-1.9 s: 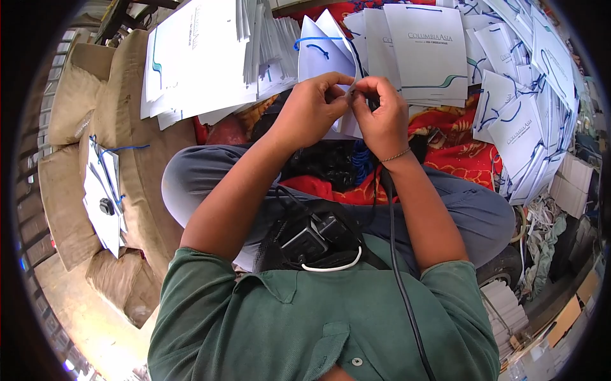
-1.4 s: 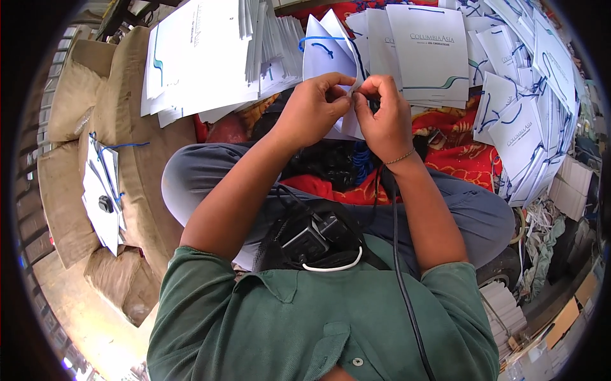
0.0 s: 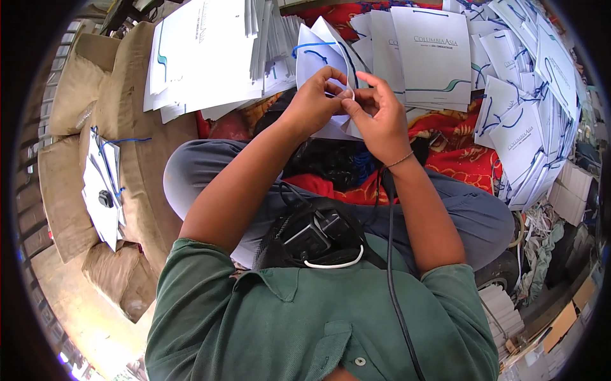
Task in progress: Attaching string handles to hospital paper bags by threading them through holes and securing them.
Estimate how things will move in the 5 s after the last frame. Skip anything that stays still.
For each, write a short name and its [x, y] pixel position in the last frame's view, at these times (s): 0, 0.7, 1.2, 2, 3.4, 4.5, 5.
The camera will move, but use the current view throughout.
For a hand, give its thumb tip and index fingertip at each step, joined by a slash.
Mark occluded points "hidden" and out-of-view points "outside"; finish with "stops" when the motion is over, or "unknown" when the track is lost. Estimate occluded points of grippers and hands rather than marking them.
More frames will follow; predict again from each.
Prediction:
white paper bag: [329, 69] [335, 69] [334, 68] [339, 82] [336, 73] [340, 72] [341, 70]
blue string handle: [350, 65] [357, 65] [355, 64] [343, 70] [356, 70] [367, 72] [368, 71]
thin metal pin: hidden hidden hidden [419, 115] [367, 90] [353, 95] [353, 92]
left hand: [347, 93]/[346, 81] [351, 95]/[346, 90] [350, 93]/[347, 82] [335, 88]/[331, 82] [339, 87]/[337, 73] [345, 94]/[347, 79] [344, 96]/[348, 79]
right hand: [350, 99]/[357, 76] [363, 94]/[368, 71] [358, 96]/[366, 74] [432, 100]/[430, 102] [372, 90]/[375, 98] [356, 99]/[362, 106] [358, 98]/[363, 104]

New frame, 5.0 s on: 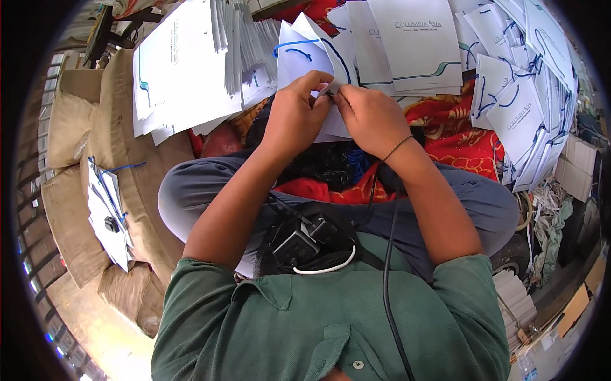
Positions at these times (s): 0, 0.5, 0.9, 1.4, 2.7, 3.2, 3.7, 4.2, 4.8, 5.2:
blue string handle: [345, 67] [335, 73] [346, 70] [343, 65] [336, 63] [333, 64] [333, 66] [327, 70] [329, 62] [329, 60]
metal nail clipper: [430, 140] [430, 140] [430, 140] [430, 140] [430, 140] [430, 140] [430, 140] [430, 140] [425, 111] [421, 93]
thin metal pin: [332, 91] [394, 102] stops
left hand: [323, 97]/[326, 78] [314, 93]/[312, 76] [325, 92]/[322, 76] [338, 93]/[345, 84] [338, 99]/[333, 94] [335, 94]/[331, 89] [322, 95]/[316, 86] [315, 92]/[310, 82] [303, 86]/[303, 77] [305, 82]/[304, 72]
right hand: [338, 97]/[344, 102] [404, 100]/[407, 103] [418, 94]/[421, 85] [348, 98]/[352, 92] [357, 95]/[356, 92] [349, 101]/[337, 91] [353, 95]/[328, 92] [448, 87]/[442, 87] [445, 146]/[449, 136] [438, 121]/[440, 116]

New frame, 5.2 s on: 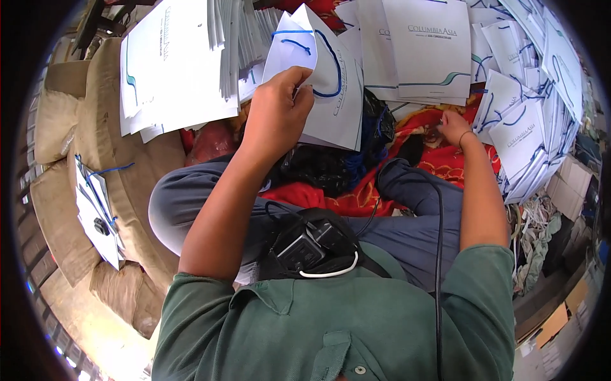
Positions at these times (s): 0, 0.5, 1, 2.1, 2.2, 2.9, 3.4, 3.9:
white paper bag: [316, 79] [312, 92] [321, 93] [326, 86] stops
blue string handle: [337, 67] [336, 80] [348, 85] [352, 79] stops
metal nail clipper: [439, 129] [344, 211] [393, 185] [364, 147] stops
left hand: [310, 89]/[308, 77] [312, 102]/[310, 89] [323, 106]/[321, 92] [325, 109]/[325, 93] stops
right hand: [438, 129]/[441, 124] [397, 117]/[383, 111] [374, 106]/[369, 96] [343, 116]/[346, 115] stops

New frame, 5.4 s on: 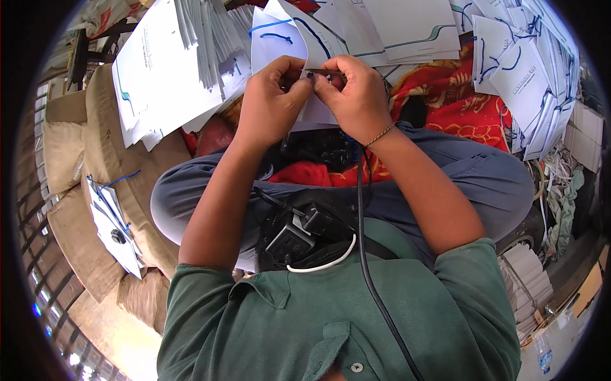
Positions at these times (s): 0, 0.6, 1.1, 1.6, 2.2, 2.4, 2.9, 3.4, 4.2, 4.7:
blue string handle: [324, 46] [320, 46] [320, 48] [320, 48] [322, 45] [323, 46] [323, 49] [320, 44] [316, 31] [317, 34]
metal nail clipper: [328, 75] [337, 71] [321, 80] [320, 78] [316, 76] [316, 76] [321, 74] [325, 72] hidden hidden
left hand: [306, 80]/[307, 69] [299, 78]/[298, 73] [294, 78]/[297, 72] [295, 78]/[297, 71] [300, 78]/[298, 65] [300, 77]/[298, 63] [302, 78]/[300, 65] [301, 69]/[307, 65] [330, 79]/[326, 70] [325, 78]/[322, 70]
right hand: [316, 80]/[323, 70] [318, 75]/[318, 71] [317, 79]/[322, 77] [317, 78]/[321, 77] [320, 79]/[323, 77] [319, 79]/[322, 78] [314, 84]/[320, 82] [321, 73]/[322, 72] [345, 74]/[345, 77] [342, 77]/[343, 79]

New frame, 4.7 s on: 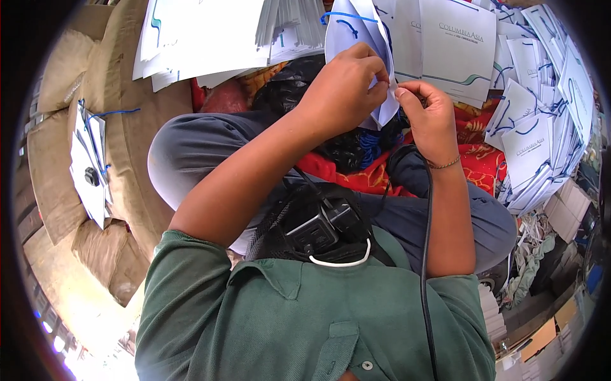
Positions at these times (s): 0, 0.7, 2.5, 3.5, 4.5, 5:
left hand: [380, 85]/[379, 77] [374, 89]/[373, 80] [361, 74]/[356, 60] [360, 75]/[358, 64] [362, 76]/[359, 65] [357, 73]/[356, 64]
right hand: [395, 91]/[393, 92] [389, 92]/[388, 92] [376, 85]/[375, 81] stops

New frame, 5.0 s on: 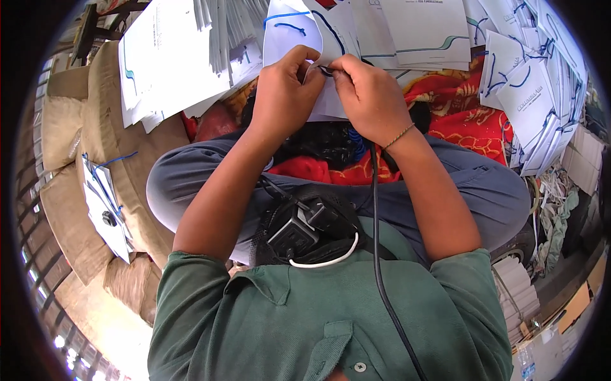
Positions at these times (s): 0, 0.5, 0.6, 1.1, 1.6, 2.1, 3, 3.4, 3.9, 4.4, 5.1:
white paper bag: [311, 52] [313, 53] [309, 52] [314, 50] [308, 50] [327, 55] [301, 55] [306, 47] [298, 47] [301, 49] [316, 57]
blue string handle: [338, 40] [338, 41] [335, 40] [341, 36] [334, 38] [309, 41] [341, 53] [359, 68] [360, 69] [348, 64] [350, 67]
metal nail clipper: [330, 70] [324, 67] [327, 70] [372, 62] [371, 64] [389, 59] [387, 71] hidden hidden hidden [346, 42]
left hand: [314, 70]/[312, 61] [318, 70]/[316, 60] [317, 71]/[314, 62] [332, 77]/[336, 60] [332, 70]/[329, 63] [283, 36]/[288, 21] [347, 64]/[333, 49] [357, 74]/[355, 69] [354, 77]/[350, 61] [318, 64]/[330, 54] [340, 87]/[352, 75]
right hand: [336, 74]/[333, 69] [330, 77]/[330, 70] [334, 75]/[333, 68] [336, 66]/[358, 53] [344, 70]/[361, 56] [368, 55]/[386, 46] [347, 67]/[351, 65] [365, 57]/[373, 67] [374, 67]/[382, 75] [389, 40]/[370, 57] [356, 48]/[350, 58]

